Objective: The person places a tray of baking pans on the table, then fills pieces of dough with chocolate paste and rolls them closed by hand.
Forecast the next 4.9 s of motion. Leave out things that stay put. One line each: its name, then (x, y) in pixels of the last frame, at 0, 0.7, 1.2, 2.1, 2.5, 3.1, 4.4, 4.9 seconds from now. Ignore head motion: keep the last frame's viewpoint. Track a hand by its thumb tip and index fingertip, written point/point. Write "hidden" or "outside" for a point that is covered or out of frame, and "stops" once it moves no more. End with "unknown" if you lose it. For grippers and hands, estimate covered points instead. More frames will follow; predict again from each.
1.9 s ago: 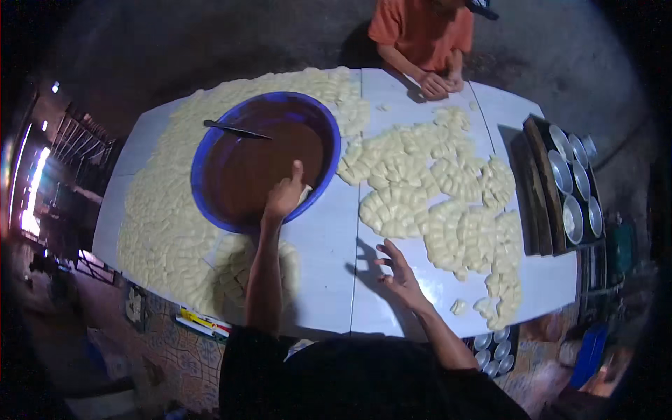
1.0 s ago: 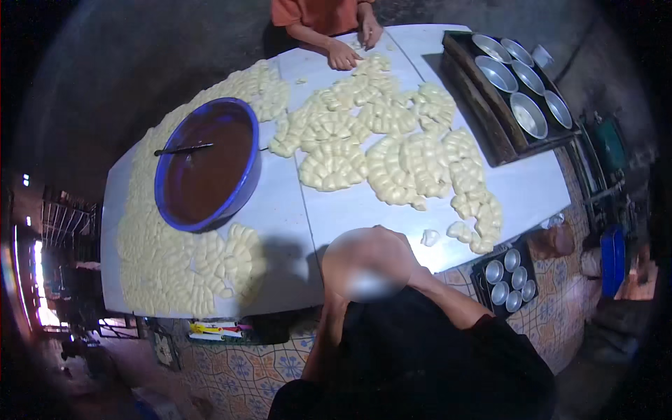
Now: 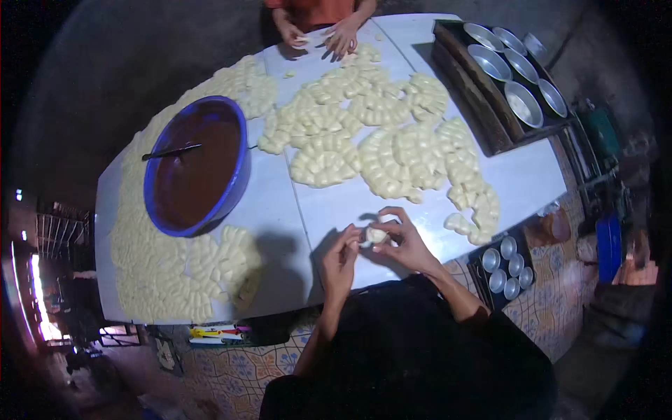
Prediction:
pale dough piece: (376, 235) (289, 183) (261, 179) (364, 248) (381, 222) (378, 230) hidden hidden
pale dough piece: (415, 196) (415, 196) (415, 196) (415, 196) (415, 196) (414, 194) (232, 183) (319, 207)
left hand: (355, 242)/(352, 229) (226, 191)/(268, 169) (226, 180)/(258, 175) (359, 241)/(356, 240) (347, 237)/(334, 217) (346, 239)/(344, 230) (212, 155)/(226, 173) (306, 211)/(310, 203)
right hand: (376, 243)/(372, 226) (341, 235)/(332, 180) (334, 204)/(328, 191) (361, 235)/(356, 222) (381, 231)/(372, 217) (408, 209)/(404, 202) (325, 232)/(328, 183) (332, 217)/(328, 207)

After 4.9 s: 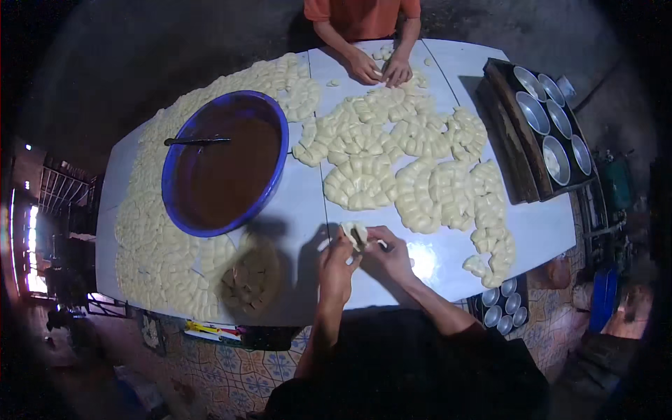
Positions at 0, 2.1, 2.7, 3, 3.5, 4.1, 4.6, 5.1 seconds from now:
pale dough piece: (355, 235) hidden hidden hidden hidden (409, 253) stops
pale dough piece: (474, 265) hidden (384, 263) (377, 264) (271, 169) (344, 224) (380, 263) (402, 288)
left hand: (341, 237)/(344, 226) (400, 281)/(400, 260) (377, 259)/(378, 239) (378, 268)/(375, 259) (231, 167)/(272, 158) (299, 207)/(335, 205) (375, 261)/(377, 256) (405, 293)/(406, 271)
right hand: (365, 245)/(362, 234) (396, 271)/(393, 257) (388, 267)/(384, 252) (379, 251)/(369, 242) (379, 237)/(362, 208) (362, 226)/(355, 222) (388, 257)/(384, 250) (411, 280)/(405, 269)

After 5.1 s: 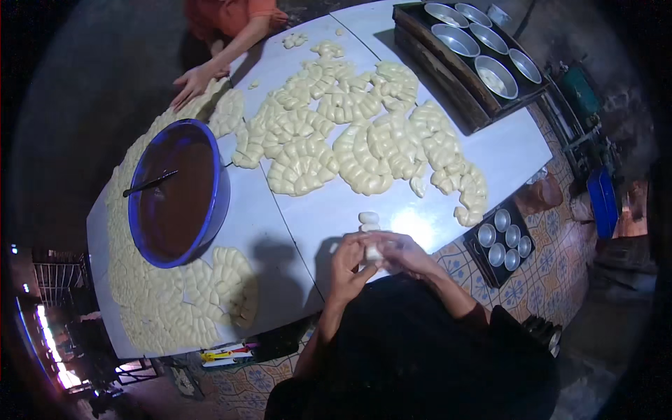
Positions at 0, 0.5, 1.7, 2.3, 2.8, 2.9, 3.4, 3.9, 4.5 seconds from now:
pale dough piece: (373, 253) (386, 234) (386, 234) (386, 234) (386, 234) (386, 234) (386, 234) (386, 234) hidden
pale dough piece: (418, 185) (417, 185) (204, 186) (302, 213) (343, 235) (343, 241) (391, 215) (386, 216) hidden
pale dough piece: hidden (465, 216) (465, 216) (465, 216) (465, 216) (465, 216) (465, 216) (454, 200) (349, 226)
left hand: (374, 257)/(367, 235) (326, 244)/(326, 237) (181, 189)/(203, 175) (264, 211)/(294, 199) (337, 235)/(339, 231) (342, 234)/(344, 236) (346, 243)/(335, 227) (338, 240)/(337, 233) (353, 233)/(343, 214)
right hand: (380, 243)/(372, 234) (419, 202)/(414, 191) (325, 253)/(312, 195) (323, 211)/(315, 208) (346, 229)/(340, 224) (349, 237)/(344, 233) (386, 225)/(382, 210) (440, 216)/(437, 205) (352, 227)/(348, 205)

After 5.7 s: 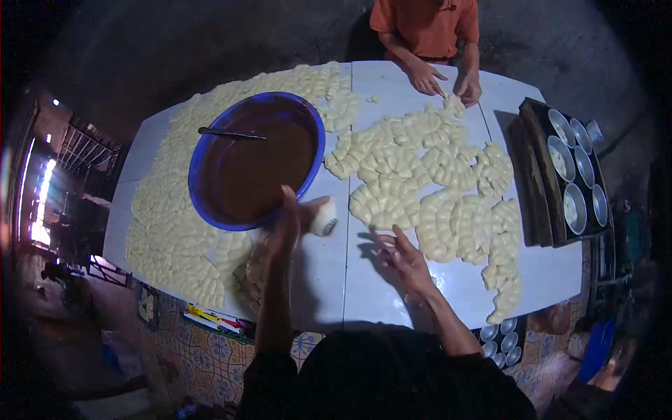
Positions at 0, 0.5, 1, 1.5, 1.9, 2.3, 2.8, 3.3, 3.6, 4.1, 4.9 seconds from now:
pale dough piece: hidden hidden hidden hidden (409, 296) (525, 245) (594, 196) (592, 199) (592, 199) (592, 199) hidden
pale dough piece: hidden hidden hidden hidden (411, 286) (525, 238) (593, 192) (591, 193) (591, 193) (591, 193) hidden
pale dough piece: hidden hidden hidden hidden (416, 276) (528, 234) (595, 194) (594, 196) (594, 196) (594, 196) hidden
pale dough piece: hidden hidden hidden hidden (419, 294) (529, 246) (595, 200) (594, 207) (594, 207) (594, 207) hidden
pale dough piece: hidden hidden hidden hidden (423, 282) (532, 239) (597, 199) (595, 204) (595, 204) (595, 204) hidden
pale dough piece: (323, 217) (387, 276) (398, 297) (411, 291) (418, 287) (529, 240) (595, 197) (594, 202) (594, 202) (594, 202) hidden
pale dough piece: (496, 316) (496, 316) (496, 316) (496, 316) (496, 316) (496, 316) (496, 316) (496, 316) (492, 317) (507, 380) (394, 293)
left hand: (288, 184)/(328, 200) (384, 278)/(381, 261) (397, 291)/(390, 281) (377, 272)/(374, 262) (404, 273)/(404, 261) (428, 259)/(427, 247) (467, 275)/(465, 274) (473, 272)/(474, 271) (495, 303)/(507, 300) (487, 320)/(502, 310) (375, 287)/(385, 279)
right hand: (392, 255)/(392, 225) (395, 274)/(390, 264) (400, 286)/(397, 275) (404, 294)/(392, 265) (405, 301)/(406, 280) (500, 268)/(503, 245) (592, 193)/(598, 188) (566, 280)/(566, 273) (485, 329)/(494, 320) (500, 386)/(504, 382) (380, 293)/(372, 273)

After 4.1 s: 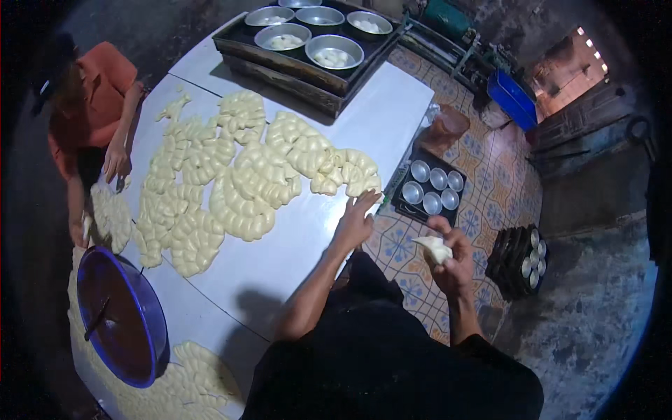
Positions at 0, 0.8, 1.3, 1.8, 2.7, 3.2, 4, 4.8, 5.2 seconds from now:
pale dough piece: (435, 248) (242, 305) (128, 315) (219, 293) (302, 301) (294, 258) stops
pale dough piece: hidden hidden hidden (367, 195) (367, 195) (373, 202) (322, 269) (249, 304) (206, 307)
left hand: (372, 212)/(376, 191) (232, 314)/(233, 299) (117, 305)/(136, 307) (181, 310)/(203, 281) (288, 290)/(285, 285) (250, 288)/(248, 281) (309, 289)/(304, 272) (261, 295)/(250, 284) (187, 341)/(206, 291)
right hand: (437, 258)/(440, 247) (234, 317)/(216, 308) (231, 296)/(206, 255) (227, 279)/(223, 282) (292, 290)/(273, 271) (363, 209)/(373, 195) (330, 254)/(328, 245) (253, 288)/(241, 282) (249, 310)/(223, 271)

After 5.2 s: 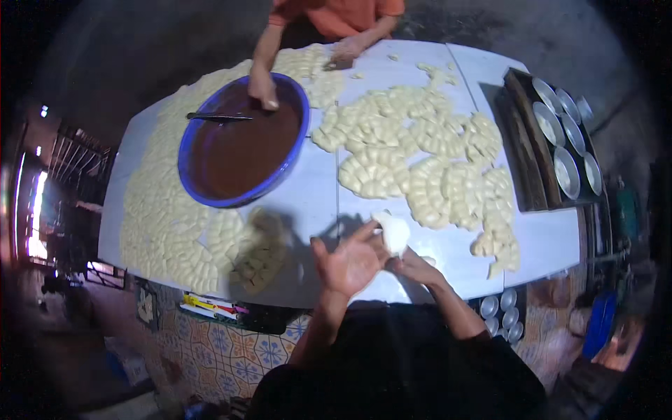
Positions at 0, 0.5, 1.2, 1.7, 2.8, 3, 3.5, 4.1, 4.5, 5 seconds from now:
pale dough piece: (394, 233) (278, 158) (403, 249) (418, 281) hidden hidden hidden (430, 254) stops
pale dough piece: hidden hidden hidden hidden (424, 252) (410, 255) (326, 163) (380, 225) (407, 248) (420, 282)
left hand: (314, 227)/(377, 217) (273, 135)/(279, 163) (395, 251)/(398, 243) (412, 272)/(406, 243) (418, 262)/(416, 242) (404, 255)/(404, 249) (282, 149)/(322, 144) (333, 198)/(374, 205) (403, 254)/(403, 238) (416, 274)/(415, 253)
right hand: (391, 264)/(384, 216) (378, 242)/(378, 213) (409, 245)/(409, 233) (414, 267)/(411, 247) (427, 258)/(426, 245) (419, 240)/(411, 235) (413, 243)/(401, 199) (391, 222)/(379, 220) (415, 250)/(413, 237) (427, 268)/(425, 254)

